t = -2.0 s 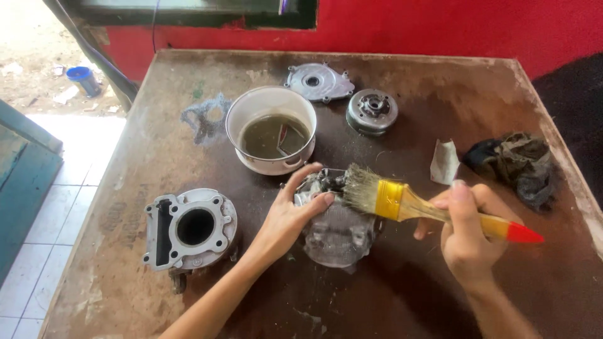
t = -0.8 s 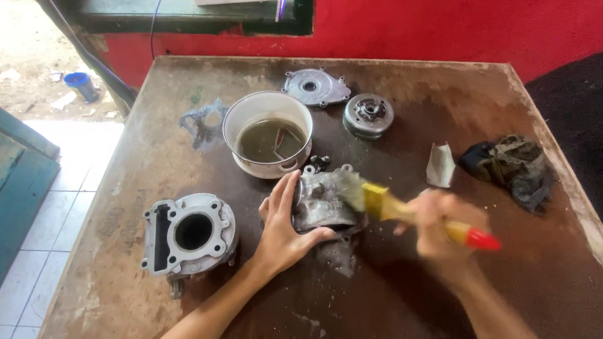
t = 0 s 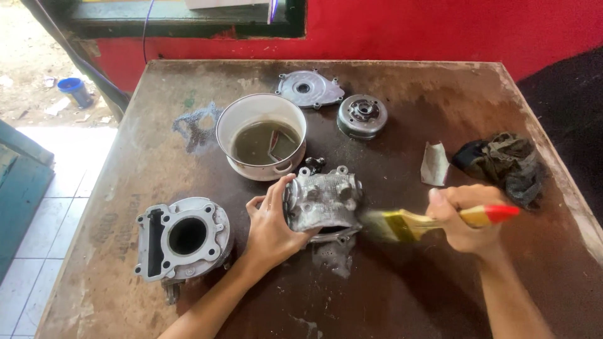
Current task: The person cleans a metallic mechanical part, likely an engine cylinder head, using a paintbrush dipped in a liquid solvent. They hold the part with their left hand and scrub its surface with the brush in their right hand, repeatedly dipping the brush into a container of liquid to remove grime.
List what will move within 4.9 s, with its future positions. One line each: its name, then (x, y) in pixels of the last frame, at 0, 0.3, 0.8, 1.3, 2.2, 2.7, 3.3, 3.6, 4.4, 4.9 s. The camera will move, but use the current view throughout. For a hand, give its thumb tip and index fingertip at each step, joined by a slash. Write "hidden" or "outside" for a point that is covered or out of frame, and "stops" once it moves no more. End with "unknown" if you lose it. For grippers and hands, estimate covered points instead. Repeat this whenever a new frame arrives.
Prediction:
yellow paintbrush with red tip: (433, 221) (426, 217) (442, 203) (430, 219) (420, 219) (401, 217) (333, 200) (333, 199) (384, 162) (383, 171)
left hand: (320, 230)/(288, 174) (323, 229)/(288, 173) (325, 230)/(289, 175) (325, 229)/(287, 174) (325, 231)/(287, 175) (324, 234)/(285, 175) (329, 242)/(287, 176) (330, 242)/(287, 178) (328, 239)/(287, 175) (326, 234)/(286, 175)
right hand: (439, 197)/(440, 221) (422, 192)/(424, 217) (461, 181)/(447, 205) (430, 203)/(435, 226) (436, 203)/(434, 232) (414, 205)/(408, 227) (322, 196)/(338, 216) (326, 187)/(338, 212) (388, 134)/(388, 161) (382, 144)/(387, 172)

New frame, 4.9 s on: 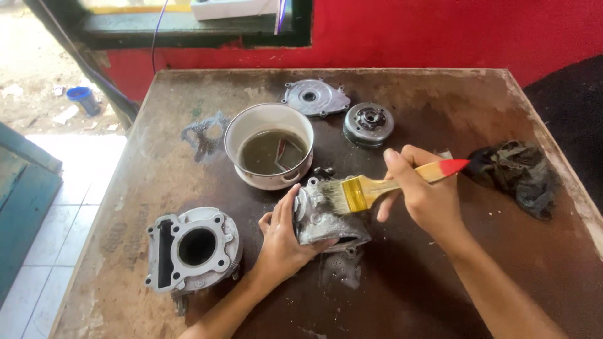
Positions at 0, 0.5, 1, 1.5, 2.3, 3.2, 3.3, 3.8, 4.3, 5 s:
yellow paintbrush with red tip: (391, 184) (398, 190) (406, 179) (398, 188) (382, 195) (381, 192) (385, 199) (393, 184) (387, 198) (400, 199)
right hand: (390, 157)/(395, 185) (394, 164)/(399, 192) (408, 151)/(407, 182) (392, 158)/(399, 190) (371, 174)/(379, 202) (373, 172)/(376, 197) (372, 178)/(381, 206) (392, 155)/(395, 187) (370, 183)/(383, 206) (381, 179)/(399, 209)

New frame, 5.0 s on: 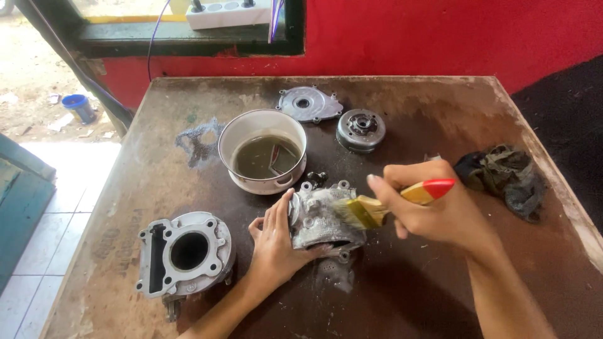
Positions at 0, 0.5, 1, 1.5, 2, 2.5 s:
yellow paintbrush with red tip: (391, 202) (405, 205) (414, 189) (403, 187) (410, 172) (366, 175)
right hand: (372, 183)/(390, 212) (382, 200)/(403, 219) (399, 178)/(404, 199) (389, 172)/(404, 195) (404, 145)/(410, 172) (369, 158)/(362, 173)

